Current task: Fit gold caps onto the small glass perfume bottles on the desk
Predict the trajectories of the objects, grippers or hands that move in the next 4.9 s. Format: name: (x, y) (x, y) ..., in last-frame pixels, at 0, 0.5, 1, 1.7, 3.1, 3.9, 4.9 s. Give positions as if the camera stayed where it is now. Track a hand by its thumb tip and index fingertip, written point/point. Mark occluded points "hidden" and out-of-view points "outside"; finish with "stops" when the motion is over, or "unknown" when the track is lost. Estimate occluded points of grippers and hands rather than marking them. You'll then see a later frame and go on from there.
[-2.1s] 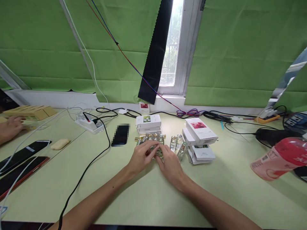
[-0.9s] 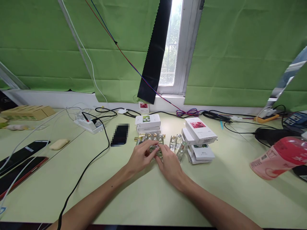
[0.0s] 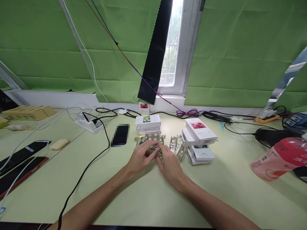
left hand: (157, 150)/(159, 143) (145, 136)/(146, 133) (142, 135)/(143, 135) (145, 139)/(145, 136) (145, 138)/(143, 141) (145, 135)/(144, 132) (145, 133)/(145, 131)

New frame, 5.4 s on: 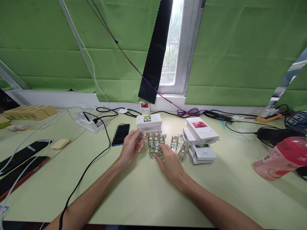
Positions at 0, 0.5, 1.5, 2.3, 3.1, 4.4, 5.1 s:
shiny gold cap: (143, 136) (150, 138) (156, 144) (156, 146) stops
left hand: (142, 129)/(142, 134) (152, 142)/(151, 134) (156, 147)/(158, 139) (156, 148)/(158, 142) (156, 149)/(159, 142) (157, 150)/(160, 145) (158, 152)/(159, 147)

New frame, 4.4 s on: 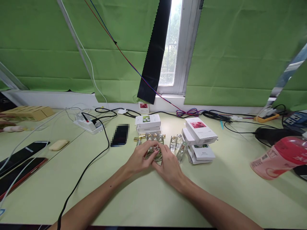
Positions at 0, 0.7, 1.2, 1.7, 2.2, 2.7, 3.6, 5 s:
left hand: (156, 151)/(160, 145) (157, 152)/(158, 148) (158, 153)/(158, 149) (158, 154)/(158, 152) (158, 155)/(160, 151) (158, 155)/(161, 151) (158, 155)/(161, 150) (159, 155)/(161, 148)
right hand: (155, 158)/(154, 145) (153, 160)/(154, 147) (153, 161)/(153, 148) (153, 163)/(154, 149) (154, 165)/(154, 147) (154, 164)/(154, 144) (155, 165)/(153, 147) (157, 165)/(154, 146)

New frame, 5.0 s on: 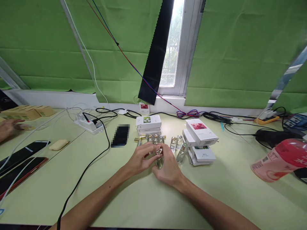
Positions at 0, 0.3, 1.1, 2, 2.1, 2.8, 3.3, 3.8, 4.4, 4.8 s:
left hand: (160, 156)/(162, 149) (160, 156)/(162, 149) (160, 156)/(161, 152) (160, 157)/(161, 152) (160, 156)/(161, 151) (161, 157)/(161, 152) (160, 155)/(158, 153) (160, 155)/(162, 147) (154, 159)/(158, 143) (153, 162)/(161, 148)
right hand: (157, 166)/(155, 147) (158, 166)/(155, 148) (159, 165)/(156, 147) (160, 164)/(155, 149) (160, 164)/(155, 149) (163, 162)/(154, 151) (163, 161)/(154, 150) (167, 153)/(160, 147) (156, 155)/(155, 145) (157, 155)/(154, 147)

